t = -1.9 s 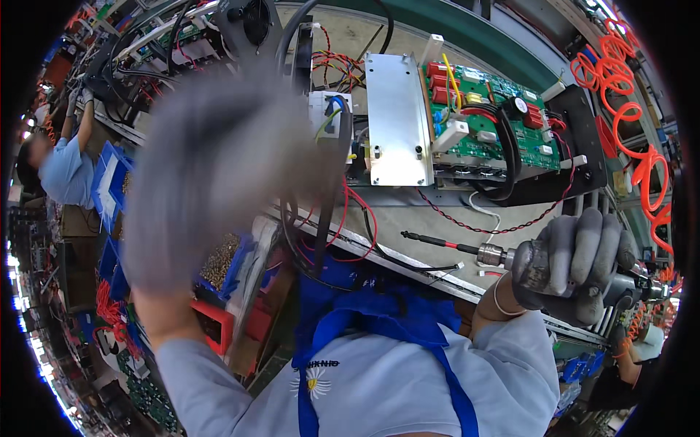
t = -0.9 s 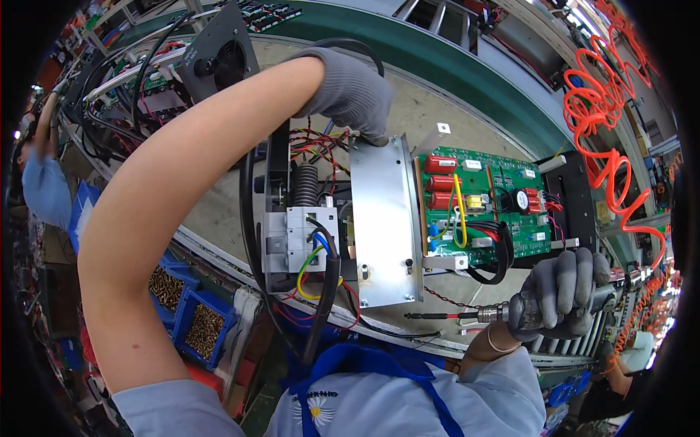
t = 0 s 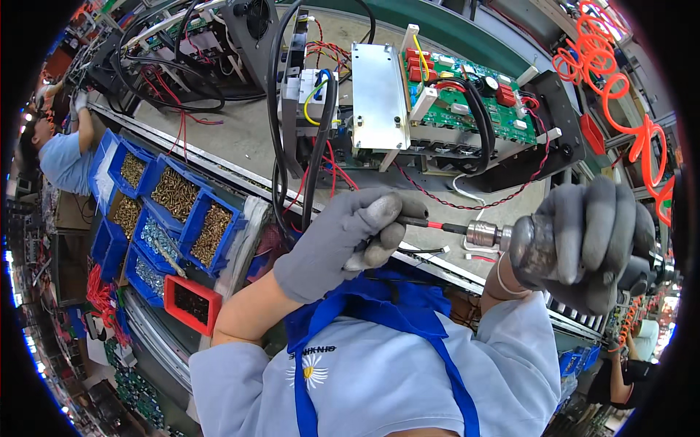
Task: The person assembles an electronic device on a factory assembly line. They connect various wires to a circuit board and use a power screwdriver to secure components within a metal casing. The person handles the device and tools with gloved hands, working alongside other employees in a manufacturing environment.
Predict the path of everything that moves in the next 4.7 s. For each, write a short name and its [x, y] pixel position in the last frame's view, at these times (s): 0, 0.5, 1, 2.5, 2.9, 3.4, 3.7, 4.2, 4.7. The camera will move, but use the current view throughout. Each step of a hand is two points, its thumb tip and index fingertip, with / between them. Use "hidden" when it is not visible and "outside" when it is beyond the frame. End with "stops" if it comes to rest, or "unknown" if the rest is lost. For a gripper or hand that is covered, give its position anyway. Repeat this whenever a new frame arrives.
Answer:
pneumatic power screwdriver: [552, 249] [521, 60] [482, 39] [478, 39] outside [434, 10] [441, 25] [433, 3] outside
left hand: [394, 192]/[417, 214] [384, 145]/[393, 159] [397, 137]/[395, 166] [398, 141]/[396, 164] [395, 142]/[391, 170] [396, 141]/[395, 166] [396, 143]/[394, 169] [392, 138]/[393, 166] [399, 138]/[400, 155]
right hand: [606, 292]/[632, 265] [560, 25]/outside outside outside outside outside outside outside outside

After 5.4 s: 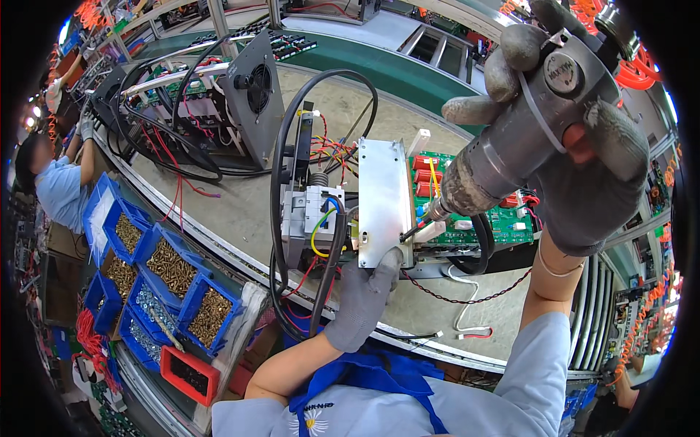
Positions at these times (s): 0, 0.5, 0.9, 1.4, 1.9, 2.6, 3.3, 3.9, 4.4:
pneumatic power screwdriver: [525, 131] [526, 141] [508, 142] [563, 289] [533, 391] [542, 344] [454, 113] [431, 96] [549, 268]
left hand: [396, 251]/[401, 261] [399, 248]/[401, 257] [399, 245]/[403, 257] [378, 285]/[399, 278] [362, 284]/[386, 293] [357, 255]/[395, 266] [380, 314]/[401, 313] [383, 308]/[401, 305] [353, 296]/[374, 286]
right hand: [625, 126]/[527, 19] [513, 114]/[505, 37] [492, 101]/[477, 36] [648, 290]/[615, 151] [591, 409]/[634, 347] [601, 335]/[645, 253] [464, 40]/[486, 5] [427, 4]/[436, 6] [635, 200]/[593, 100]

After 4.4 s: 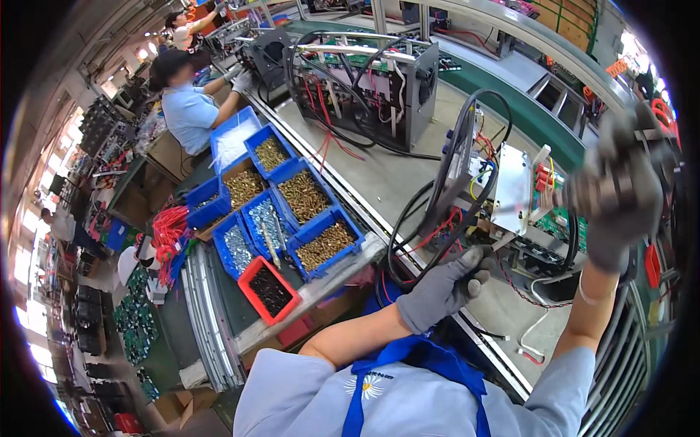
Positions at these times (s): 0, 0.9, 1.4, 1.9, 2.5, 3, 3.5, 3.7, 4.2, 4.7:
pneumatic power screwdriver: [602, 191] [614, 243] [542, 107] [535, 108] [529, 102] [584, 241] [583, 333] [580, 336] [587, 222] [564, 157]
left hand: [468, 251]/[483, 251] [482, 247]/[503, 263] [450, 295]/[465, 300] [449, 292]/[464, 289] [453, 289]/[465, 286] [465, 240]/[483, 242] [477, 248]/[489, 255] [473, 249]/[486, 259] [467, 290]/[482, 281] [468, 281]/[478, 287]
right hand: [632, 147]/[610, 107] [651, 227]/[649, 142] [540, 56]/[548, 45] [532, 62]/[541, 54] [523, 51]/[527, 50] [652, 209]/[651, 135] [628, 324]/[657, 251] [624, 332]/[655, 261] [613, 158]/[607, 126] [574, 115]/[559, 100]

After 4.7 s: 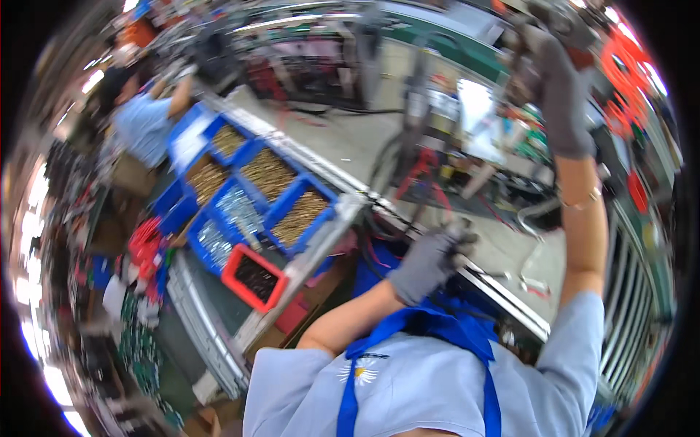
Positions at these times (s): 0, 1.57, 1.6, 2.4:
pneumatic power screwdriver: [530, 66] [581, 257] [573, 250] [558, 265]
left hand: [457, 222]/[468, 227] [458, 250]/[464, 242] [457, 252]/[463, 244] [270, 263]/[269, 253]
right hand: [533, 34]/[516, 24] [572, 248]/[577, 248] [567, 250]/[573, 249] [605, 163]/[609, 152]

